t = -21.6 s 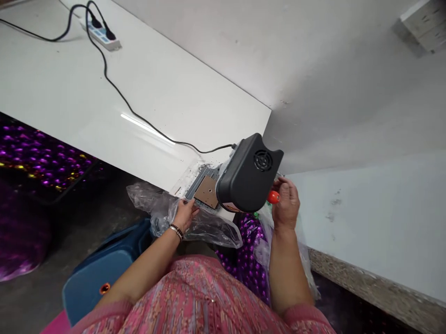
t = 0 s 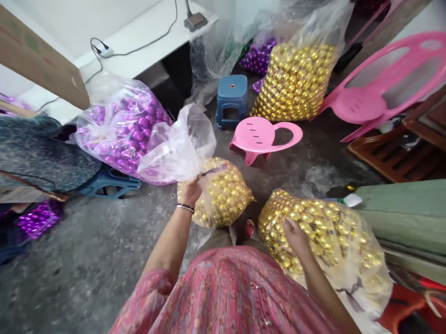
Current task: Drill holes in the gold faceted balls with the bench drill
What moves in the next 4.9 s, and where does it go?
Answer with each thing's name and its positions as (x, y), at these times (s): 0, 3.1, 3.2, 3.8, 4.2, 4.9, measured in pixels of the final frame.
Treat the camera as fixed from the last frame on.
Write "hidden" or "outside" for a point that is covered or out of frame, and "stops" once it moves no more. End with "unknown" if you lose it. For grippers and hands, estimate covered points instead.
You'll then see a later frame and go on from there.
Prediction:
tied bag of gold balls: (213, 190) hidden hidden (179, 192) (199, 191) (200, 191)
dark purple tie string: (211, 171) hidden hidden hidden (204, 182) (210, 192)

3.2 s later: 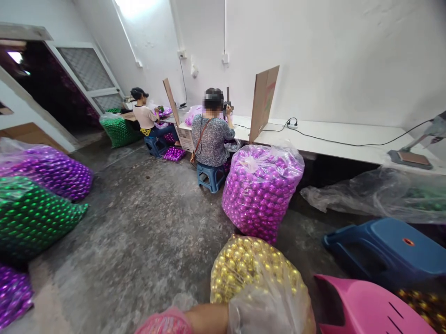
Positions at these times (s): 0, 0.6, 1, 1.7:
tied bag of gold balls: hidden (277, 281) (274, 288) (279, 294)
dark purple tie string: hidden hidden (312, 316) (287, 313)

